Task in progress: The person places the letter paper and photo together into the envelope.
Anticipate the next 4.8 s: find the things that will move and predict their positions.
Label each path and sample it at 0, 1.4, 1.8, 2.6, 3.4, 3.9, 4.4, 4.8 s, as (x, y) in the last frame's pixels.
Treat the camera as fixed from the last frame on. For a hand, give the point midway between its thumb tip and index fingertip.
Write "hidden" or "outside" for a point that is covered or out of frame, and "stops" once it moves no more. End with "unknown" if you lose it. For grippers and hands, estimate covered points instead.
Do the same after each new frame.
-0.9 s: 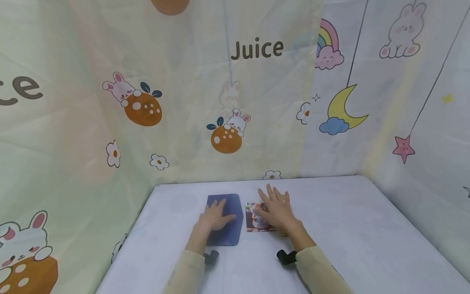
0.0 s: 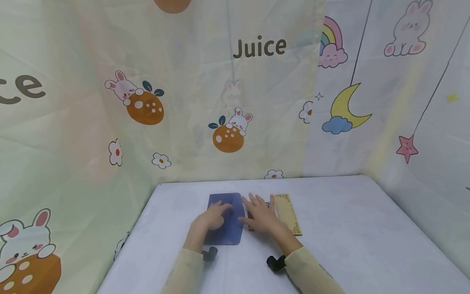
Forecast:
left hand: (228, 214) (232, 218) (232, 215) (231, 212) (226, 222) (226, 227) (223, 225) (223, 224)
right hand: (242, 209) (237, 224) unknown

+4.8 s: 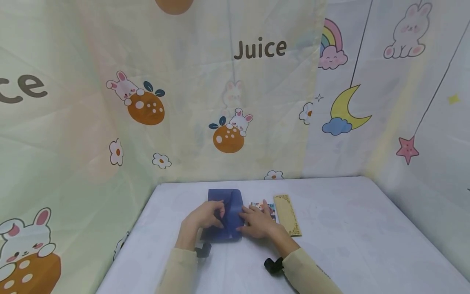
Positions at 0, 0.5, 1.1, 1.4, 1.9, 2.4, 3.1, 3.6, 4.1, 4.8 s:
colorful animal photo: (264, 215) (264, 215) (264, 215) (264, 215) (262, 217) (262, 215) (259, 203) (255, 195) (248, 201) (243, 210)
right hand: (239, 223) (243, 219) (269, 212) (268, 213) (267, 213) (265, 210) (265, 197) (264, 195) (256, 200) (250, 210)

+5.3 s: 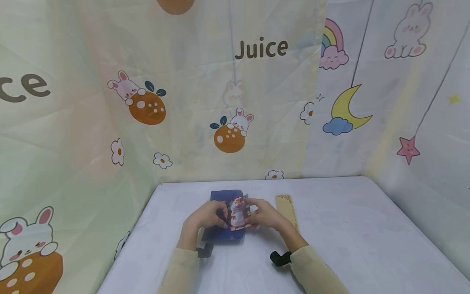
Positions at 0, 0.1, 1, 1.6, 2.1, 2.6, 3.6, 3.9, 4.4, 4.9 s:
colorful animal photo: (239, 212) (239, 212) (235, 214) (234, 217) (232, 217) (232, 219) stops
right hand: (246, 212) (245, 211) (243, 215) (240, 220) (238, 219) (234, 223) (232, 227) (235, 226) (247, 212) (264, 201)

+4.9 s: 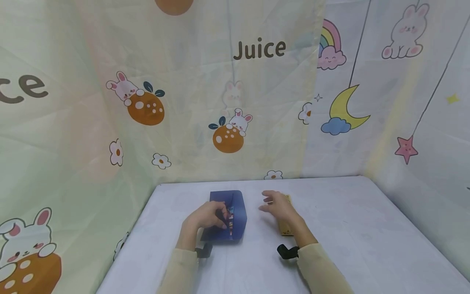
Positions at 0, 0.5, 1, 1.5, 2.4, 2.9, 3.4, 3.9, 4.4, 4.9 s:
folded tan letter paper: (286, 216) (286, 216) (286, 216) (286, 216) (286, 216) (286, 216) (287, 215) (285, 215) (282, 210) (277, 195)
right hand: (263, 201) (268, 199) (272, 198) (274, 200) (284, 203) (287, 205) (286, 207) (285, 206) (283, 200) (282, 191)

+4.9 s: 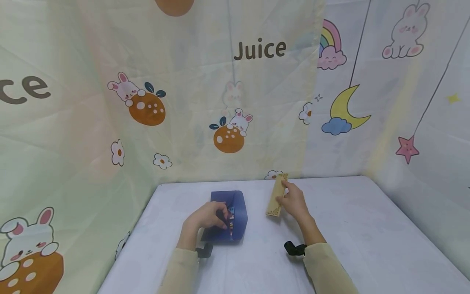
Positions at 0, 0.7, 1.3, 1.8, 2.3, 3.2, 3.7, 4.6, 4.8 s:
folded tan letter paper: (278, 195) (257, 197) (246, 205) (242, 212) (240, 213) (237, 215) stops
right hand: (282, 191) (263, 195) (251, 203) (246, 209) (243, 211) (239, 218) (237, 218) stops

